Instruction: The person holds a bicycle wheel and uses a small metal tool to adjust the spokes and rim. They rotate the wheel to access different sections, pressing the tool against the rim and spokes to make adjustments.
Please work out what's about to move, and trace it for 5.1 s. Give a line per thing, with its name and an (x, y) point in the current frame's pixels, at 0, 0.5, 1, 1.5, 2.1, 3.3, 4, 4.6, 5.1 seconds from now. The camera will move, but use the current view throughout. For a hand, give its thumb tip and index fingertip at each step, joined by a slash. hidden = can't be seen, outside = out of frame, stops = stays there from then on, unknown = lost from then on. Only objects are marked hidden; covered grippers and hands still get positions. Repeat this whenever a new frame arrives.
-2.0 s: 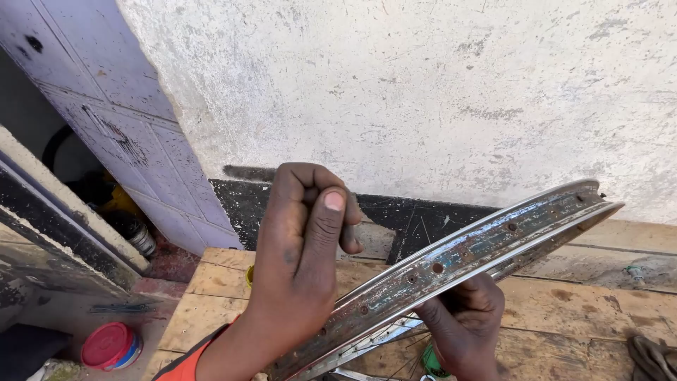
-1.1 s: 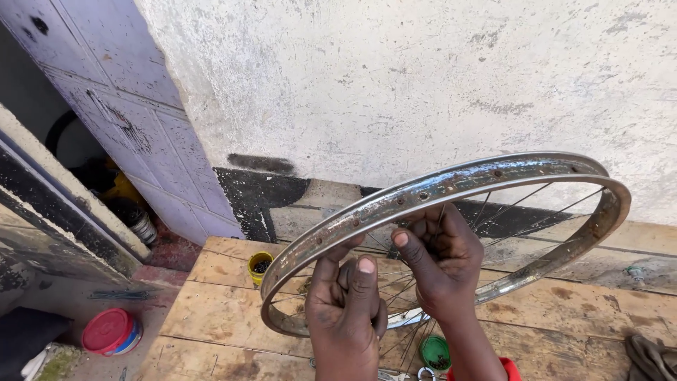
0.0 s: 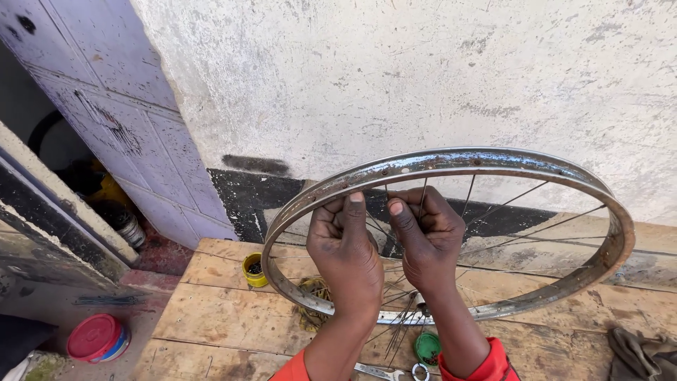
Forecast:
metal spoked bicycle wheel: (446, 235) (463, 226) (465, 226) (462, 226) (461, 230) (468, 212) (476, 218) (489, 221) (476, 213)
left hand: (354, 198)/(356, 202) (381, 318)/(389, 329) (422, 341)/(422, 347) (425, 329)/(433, 337) (403, 324)/(407, 328) (427, 250)/(419, 202) (438, 262)/(429, 212) (448, 268)/(445, 207) (443, 274)/(434, 207)
right hand: (394, 204)/(392, 202) (408, 205)/(428, 197) (411, 211)/(433, 204) (410, 209)/(432, 205) (415, 213)/(435, 207) (430, 231)/(438, 229) (436, 256)/(418, 258) (454, 253)/(453, 248) (443, 251)/(440, 248)

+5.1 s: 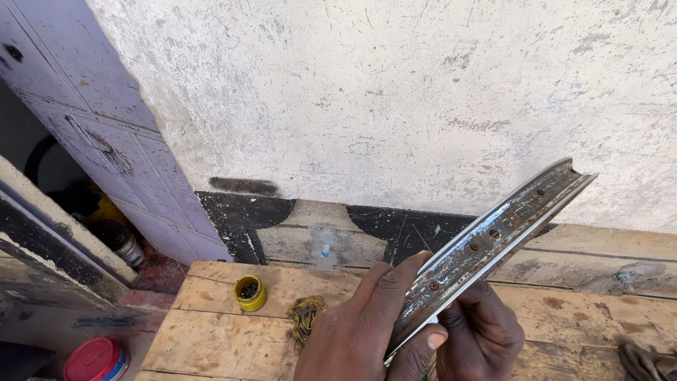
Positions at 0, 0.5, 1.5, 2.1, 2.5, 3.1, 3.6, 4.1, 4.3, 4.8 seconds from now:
metal spoked bicycle wheel: (471, 254) (479, 260) (479, 269) (482, 271) (482, 262) (496, 258) (489, 256) (494, 263) (498, 267) (500, 269)
left hand: (436, 328)/(424, 249) (450, 332)/(434, 252) (452, 344)/(431, 262) (450, 345)/(431, 265) (454, 340)/(431, 254) (453, 333)/(447, 263) (452, 329)/(441, 259) (453, 335)/(446, 267) (459, 341)/(452, 271) (459, 341)/(453, 273)
right hand: (437, 294)/(434, 290) (450, 301)/(456, 299) (446, 305)/(432, 291) (443, 312)/(443, 299) (450, 310)/(437, 314) (456, 309)/(459, 283) (452, 303)/(444, 280) (458, 315)/(445, 299) (463, 310)/(443, 296) (463, 319)/(454, 305)

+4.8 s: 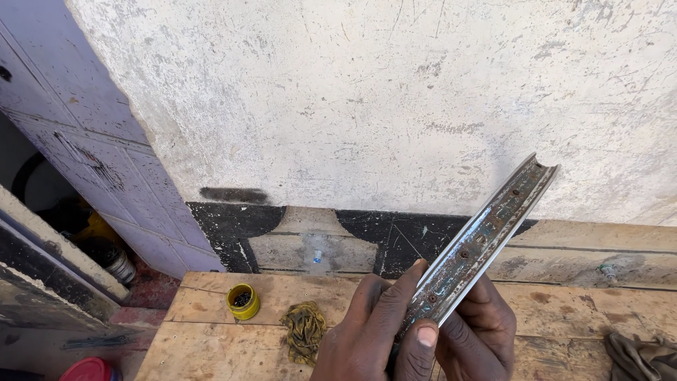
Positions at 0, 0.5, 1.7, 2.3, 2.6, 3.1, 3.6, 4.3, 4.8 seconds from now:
metal spoked bicycle wheel: (465, 256) (454, 250) (461, 254) (466, 258) (468, 261) (472, 264) (481, 265) (466, 261) (459, 267)
left hand: (428, 322)/(425, 262) (410, 309)/(415, 265) (419, 310)/(427, 280) (422, 316)/(423, 286) (426, 314)/(424, 292) (428, 314)/(432, 294) (434, 313)/(438, 292) (424, 304)/(433, 282) (415, 300)/(424, 304)
right hand: (435, 304)/(427, 292) (425, 303)/(427, 291) (434, 308)/(439, 302) (429, 307)/(426, 282) (434, 312)/(422, 281) (438, 317)/(430, 278) (439, 316)/(435, 280) (464, 313)/(445, 308) (465, 325)/(464, 294)

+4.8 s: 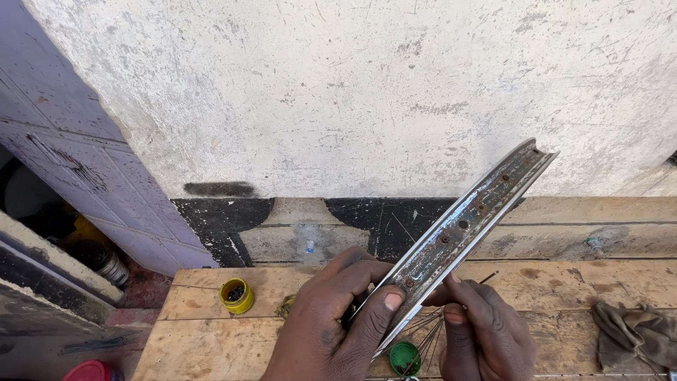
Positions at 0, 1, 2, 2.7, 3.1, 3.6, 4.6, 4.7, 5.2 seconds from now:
metal spoked bicycle wheel: (442, 249) (447, 263) (442, 265) (439, 269) (436, 257) (437, 259) (423, 281) (423, 279) (424, 276)
left hand: (397, 286)/(408, 289) (372, 299)/(389, 283) (338, 275)/(349, 261) (343, 242)/(342, 222) (358, 226)/(361, 207) (353, 226)/(359, 207) (445, 269)/(449, 228) (443, 268)/(455, 228) (431, 289)/(469, 235)
right hand: (451, 307)/(449, 276) (489, 278)/(492, 252) (491, 244)/(487, 263) (458, 241)/(466, 262) (409, 256)/(416, 272) (422, 255)/(426, 271) (444, 265)/(461, 286) (445, 264)/(461, 287) (452, 275)/(452, 288)

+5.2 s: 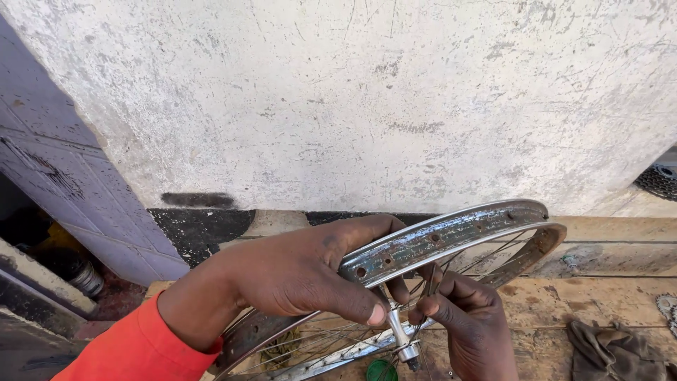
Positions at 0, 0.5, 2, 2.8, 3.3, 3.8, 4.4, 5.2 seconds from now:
metal spoked bicycle wheel: (389, 296) (386, 291) (401, 292) (465, 290) (469, 278) (461, 277) (473, 281) (460, 274)
left hand: (385, 314)/(430, 257) (395, 297)/(425, 271) (432, 309)/(459, 290) (536, 277)/(542, 283) (547, 270)/(533, 274) (543, 265)/(522, 274) (548, 276)/(536, 301) (507, 251)/(542, 283)
right hand: (422, 294)/(421, 307) (414, 296)/(417, 303) (448, 297)/(458, 288) (511, 319)/(544, 298) (488, 342)/(488, 310) (496, 375)/(512, 355) (508, 368)/(538, 361) (566, 275)/(562, 288)

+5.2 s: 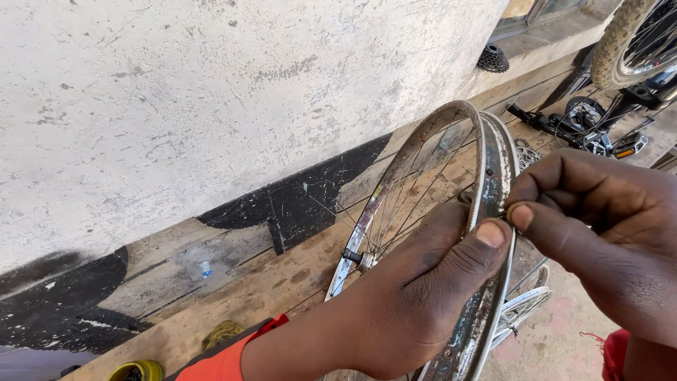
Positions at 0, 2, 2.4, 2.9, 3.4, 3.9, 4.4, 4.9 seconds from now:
metal spoked bicycle wheel: (423, 249) (442, 250) (407, 245) (381, 243) (360, 244) (383, 225) (377, 218) (370, 204)
left hand: (491, 226)/(511, 230) (506, 269)/(515, 228) (437, 242)/(466, 210) (406, 241)/(437, 222) (410, 173)/(418, 210) (417, 173)/(421, 184) (416, 162)/(430, 173) (407, 127)/(393, 156)
right hand: (515, 203)/(513, 216) (509, 230)/(503, 198) (451, 226)/(433, 224) (412, 232)/(422, 234) (421, 230)/(401, 210) (413, 214)/(413, 227) (412, 213)/(416, 230) (436, 184)/(438, 196)

